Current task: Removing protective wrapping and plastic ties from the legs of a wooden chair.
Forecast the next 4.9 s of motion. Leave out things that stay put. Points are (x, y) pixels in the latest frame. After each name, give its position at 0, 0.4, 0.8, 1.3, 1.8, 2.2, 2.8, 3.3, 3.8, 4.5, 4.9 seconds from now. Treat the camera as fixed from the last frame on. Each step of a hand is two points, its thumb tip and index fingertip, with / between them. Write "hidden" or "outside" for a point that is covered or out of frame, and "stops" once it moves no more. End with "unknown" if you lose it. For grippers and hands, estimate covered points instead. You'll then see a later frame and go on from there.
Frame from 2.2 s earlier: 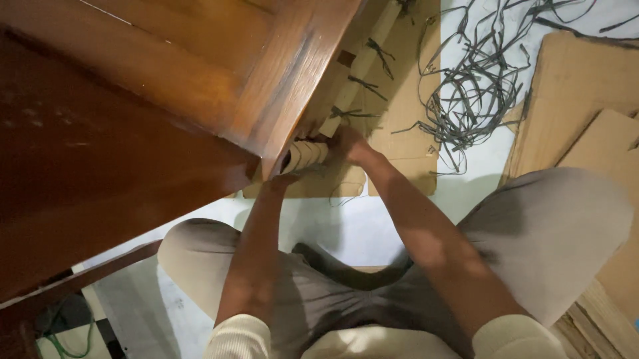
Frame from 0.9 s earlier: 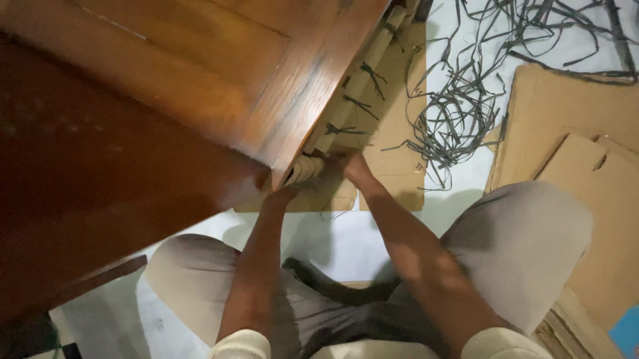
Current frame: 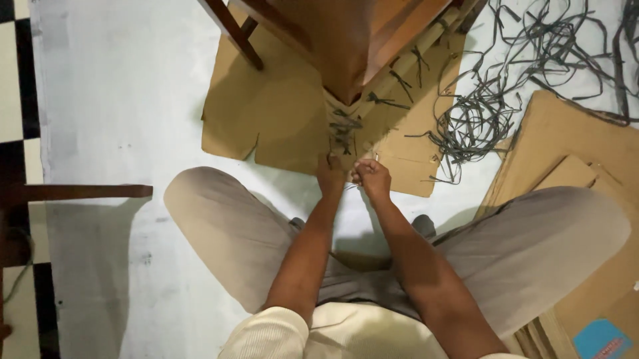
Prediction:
left hand: (334, 154)/(332, 155) (346, 162)/(346, 163) (344, 162)/(344, 166) (343, 163)/(347, 169) (352, 168)/(350, 169) (352, 166)/(352, 168) (350, 167)/(352, 166) (347, 176)/(348, 177) (340, 163)/(347, 165) (341, 173)/(343, 165) (343, 172)/(340, 167)
right hand: (357, 165)/(356, 164) (353, 170)/(356, 171) (354, 179)/(352, 178) (357, 181)/(355, 182) (359, 177)/(359, 180) (355, 180)/(353, 184) (357, 172)/(355, 171) (352, 173)/(354, 172) (353, 171)/(350, 166) (355, 168)/(352, 165) (359, 173)/(354, 168)

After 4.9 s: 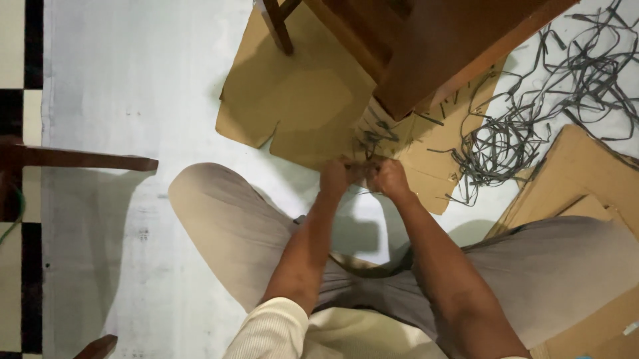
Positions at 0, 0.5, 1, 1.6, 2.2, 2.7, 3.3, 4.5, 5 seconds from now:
black plastic tie: (364, 165) (369, 152) (370, 152) (369, 154) (366, 157) (365, 159) (362, 159) (363, 155) (363, 153)
left hand: (356, 169)/(353, 163) (340, 157)/(341, 156) (337, 151)/(336, 154) (343, 159)/(346, 152) (354, 163)/(353, 157) (353, 162)/(355, 159) (354, 153)/(354, 150) stops
right hand: (372, 172)/(368, 166) (391, 158)/(391, 155) (392, 157)/(391, 155) (384, 154)/(382, 149) (374, 162)/(370, 159) (367, 162)/(366, 159) (361, 160)/(363, 159) (363, 158)/(360, 155) (362, 157)/(359, 154)

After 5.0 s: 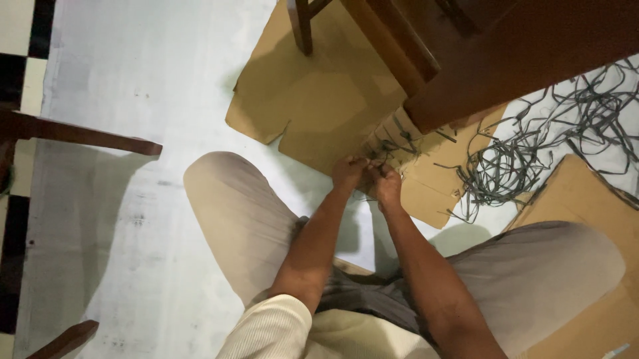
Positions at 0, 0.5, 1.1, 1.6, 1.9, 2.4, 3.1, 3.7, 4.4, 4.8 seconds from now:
wooden chair: (459, 48) (459, 48) (459, 48) (459, 48) (459, 48) (459, 48) (459, 48) (459, 48) (492, 11) outside
black plastic tie: (373, 164) (372, 163) (373, 167) (376, 168) (373, 174) (370, 174) (369, 175) (406, 171) stops
left hand: (367, 160)/(364, 163) (362, 158)/(359, 157) (355, 151)/(358, 152) (366, 160)/(367, 159) (373, 164)/(371, 168) (373, 164)/(366, 167) (369, 157)/(370, 153) (347, 87)/(353, 74) outside outside
right hand: (372, 167)/(370, 164) (371, 168)/(372, 170) (379, 174)/(379, 178) (381, 177)/(377, 181) (379, 181)/(377, 183) (375, 186)/(374, 188) (357, 194)/(356, 190) (454, 128)/(473, 121) (460, 126)/(490, 98) (457, 132)/(484, 102)

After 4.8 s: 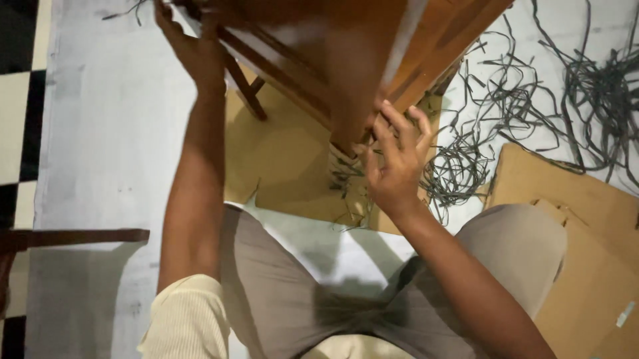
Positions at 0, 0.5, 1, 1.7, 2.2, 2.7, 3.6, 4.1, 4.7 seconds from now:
wooden chair: (344, 55) (342, 52) (325, 45) (304, 17) (292, 17) (291, 15) (294, 42) stops
tangled bunch of black plastic ties: (455, 170) (455, 170) (455, 170) (455, 170) (455, 170) (455, 170) (455, 170) (455, 170) (471, 194)
left hand: (210, 15)/outside (204, 8)/outside outside (188, 1)/outside (184, 19)/(159, 2) (179, 26)/(154, 7) (345, 176)/(339, 168) (387, 236)/(390, 216) (378, 234)/(383, 215)
right hand: (366, 146)/(372, 119) (345, 158)/(377, 110) (333, 140)/(369, 96) (337, 107)/(364, 61) (338, 116)/(361, 72) (344, 115)/(365, 66) (382, 169)/(393, 133) (388, 181)/(399, 154) (442, 181)/(461, 171)

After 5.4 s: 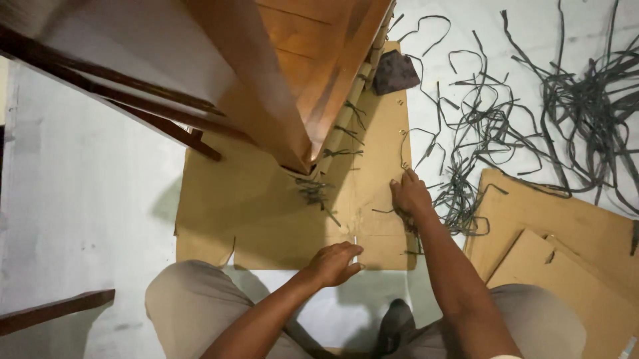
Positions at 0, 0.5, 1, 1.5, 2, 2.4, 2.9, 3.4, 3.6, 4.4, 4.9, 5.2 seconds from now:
wooden chair: (230, 75) (230, 75) (230, 75) (228, 67) (222, 63) (215, 52) (205, 54) (204, 62) (204, 60) (205, 53) (213, 53) (231, 55)
tangled bunch of black plastic ties: (454, 201) (453, 201) (358, 298) stops
left hand: (361, 268)/(360, 251) (357, 247)/(358, 228) (254, 159)/(255, 145) (11, 35)/(19, 14) (2, 17)/outside outside outside/(1, 0) (61, 80)/(75, 56) (79, 95)/(97, 74) (103, 104)/(129, 95) (109, 112)/(131, 104) (134, 128)/(151, 120)
right hand: (392, 182)/(404, 174) (409, 205)/(425, 206) (361, 137)/(376, 107) (288, 149)/(317, 96) (286, 121)/(313, 76) (285, 126)/(306, 84) (296, 131)/(311, 85) (295, 143)/(335, 109) (296, 158)/(332, 125) (269, 161)/(345, 131) (282, 157)/(359, 129) (307, 152)/(385, 128)

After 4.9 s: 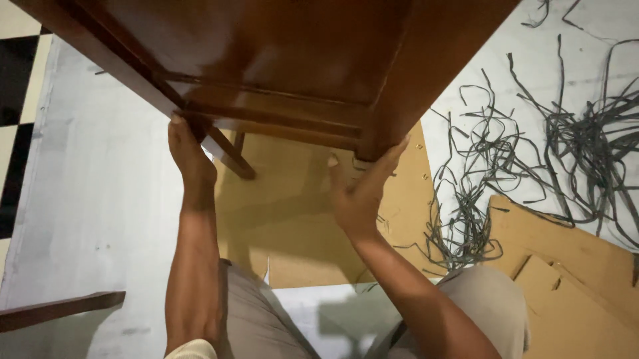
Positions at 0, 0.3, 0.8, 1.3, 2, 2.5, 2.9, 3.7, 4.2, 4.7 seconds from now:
wooden chair: (285, 70) (298, 72) (296, 64) (313, 63) (346, 69) (351, 73) (355, 70) (364, 71) (363, 80) (361, 86)
left hand: (174, 117)/(191, 112) (193, 132)/(206, 127) (197, 119)/(207, 113) (217, 112)/(224, 112) (267, 139)/(261, 139) (281, 136)/(279, 127) (309, 148)/(299, 147) (328, 143)/(315, 155) (332, 162)/(332, 162) (355, 173)/(347, 172)
right hand: (333, 160)/(405, 139) (354, 158)/(427, 140) (354, 128)/(426, 109) (385, 94)/(442, 69) (421, 87)/(467, 54) (405, 98)/(424, 67) (388, 98)/(425, 67) (404, 103)/(455, 60) (416, 106)/(467, 59) (423, 112)/(470, 65)

